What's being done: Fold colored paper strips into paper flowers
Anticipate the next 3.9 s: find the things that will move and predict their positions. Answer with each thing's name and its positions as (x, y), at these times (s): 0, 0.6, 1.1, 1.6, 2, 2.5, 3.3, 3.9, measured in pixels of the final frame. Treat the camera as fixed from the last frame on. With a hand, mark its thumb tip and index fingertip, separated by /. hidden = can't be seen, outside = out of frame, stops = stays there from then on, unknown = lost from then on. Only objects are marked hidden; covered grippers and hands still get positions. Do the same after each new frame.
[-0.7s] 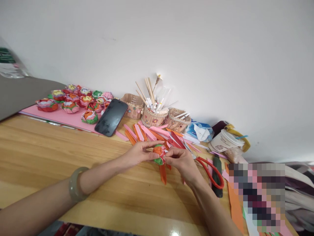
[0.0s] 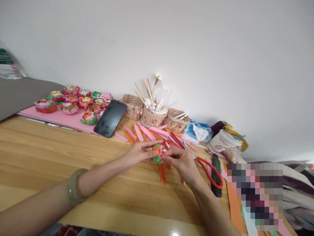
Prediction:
multicolored folded paper flower: (158, 154) (158, 153) (157, 146) (158, 151) (160, 150) (160, 151) (159, 149) (158, 146)
left hand: (159, 152)/(162, 141) (159, 150)/(161, 146) (155, 144)/(158, 141) (158, 150)/(161, 142) (156, 148)/(161, 138) (157, 150)/(164, 139) stops
right hand: (161, 156)/(162, 160) (162, 154)/(160, 157) (167, 154)/(158, 148) (163, 154)/(161, 154) (166, 156)/(163, 155) (178, 153)/(174, 156) (170, 151)/(164, 153) (170, 149)/(167, 153)

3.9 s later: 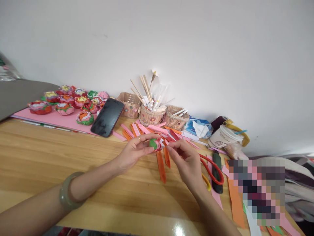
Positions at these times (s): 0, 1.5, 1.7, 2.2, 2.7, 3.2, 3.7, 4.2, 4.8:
left hand: (155, 149)/(158, 137) (155, 150)/(159, 138) (156, 152)/(160, 141) (153, 144)/(158, 134) (157, 148)/(162, 138) (158, 152)/(163, 142) (158, 152)/(162, 143) stops
right hand: (169, 147)/(166, 151) (167, 146)/(163, 149) (167, 146)/(163, 149) (167, 147)/(162, 148) (164, 150)/(162, 151) (164, 150)/(162, 154) (166, 151)/(160, 152) (165, 151)/(161, 155) (163, 151)/(164, 160)

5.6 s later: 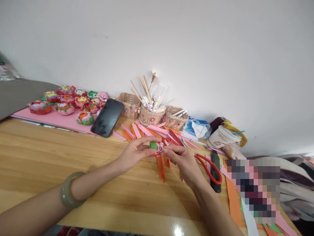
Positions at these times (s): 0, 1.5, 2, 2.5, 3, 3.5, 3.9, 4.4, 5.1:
multicolored folded paper flower: (156, 148) (156, 149) (157, 150) (157, 151) (157, 151) (155, 148) (154, 147) (154, 147) (152, 153)
left hand: (157, 151)/(160, 142) (157, 153)/(159, 144) (158, 153)/(162, 145) (158, 154)/(161, 146) (158, 155)/(161, 146) (156, 146)/(158, 139) (155, 144)/(158, 138) (152, 140)/(157, 137) (152, 138)/(161, 144)
right hand: (162, 149)/(159, 153) (161, 150)/(160, 155) (160, 151)/(160, 156) (159, 154)/(163, 160) (158, 153)/(161, 158) (167, 150)/(161, 149) (164, 153)/(157, 147) (166, 150)/(160, 146) (160, 152)/(158, 160)

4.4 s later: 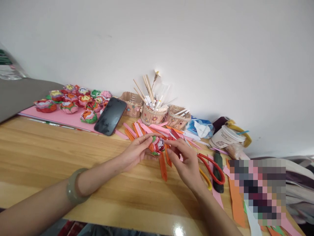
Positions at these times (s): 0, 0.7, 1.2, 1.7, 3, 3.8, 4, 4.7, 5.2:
multicolored folded paper flower: (157, 146) (155, 152) stops
left hand: (154, 139)/(159, 136) (155, 137)/(163, 143) (155, 140)/(162, 146) (157, 143)/(161, 148) (158, 143)/(159, 148) (157, 143)/(156, 146) (157, 144)/(157, 147) (158, 145)/(159, 149) (158, 144)/(158, 149)
right hand: (169, 148)/(163, 145) (163, 151)/(160, 159) (162, 154)/(162, 160) (163, 153)/(161, 159) (162, 151)/(161, 161) (162, 150)/(159, 161) (160, 151)/(158, 158) (161, 150)/(163, 159) (160, 152)/(161, 160)

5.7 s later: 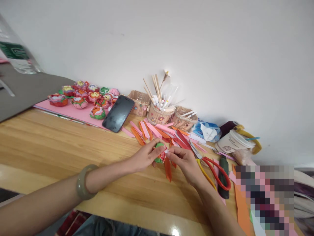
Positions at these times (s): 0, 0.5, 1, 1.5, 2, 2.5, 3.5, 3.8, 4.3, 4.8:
multicolored folded paper flower: (160, 153) (161, 153) (161, 153) (161, 153) (160, 154) (161, 155) (158, 147) (158, 149) (157, 152) (157, 154)
left hand: (166, 146)/(164, 151) (166, 145)/(163, 150) (166, 146)/(164, 151) (166, 146)/(164, 150) (168, 148)/(165, 152) (169, 151)/(166, 153) (158, 135)/(162, 143) (157, 130)/(163, 145) (156, 130)/(163, 151) (159, 134)/(160, 153)
right hand: (165, 152)/(168, 161) (168, 150)/(170, 160) (164, 154)/(167, 160) (164, 153)/(168, 162) (165, 155)/(167, 161) (164, 158)/(166, 163) (171, 153)/(163, 147) (171, 154)/(163, 148) (166, 157)/(161, 156) (162, 155)/(162, 161)

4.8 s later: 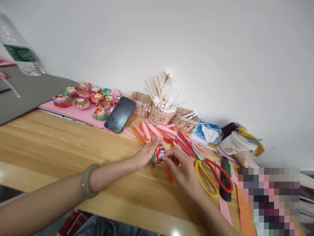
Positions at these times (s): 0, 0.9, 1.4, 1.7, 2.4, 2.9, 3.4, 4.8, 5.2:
multicolored folded paper flower: (158, 155) (159, 154) (164, 151) (159, 150) (160, 152) (158, 148) (158, 152) stops
left hand: (160, 135)/(161, 154) (159, 134)/(164, 152) (164, 138)/(170, 141) (159, 134)/(162, 151) (161, 136)/(162, 152) (158, 132)/(161, 147) (159, 135)/(162, 153) stops
right hand: (164, 156)/(163, 162) (166, 157)/(163, 158) (170, 151)/(168, 153) (163, 155)/(161, 159) (167, 156)/(161, 156) (166, 153)/(161, 150) (164, 154)/(160, 159) (163, 154)/(160, 159) (161, 155)/(158, 159)

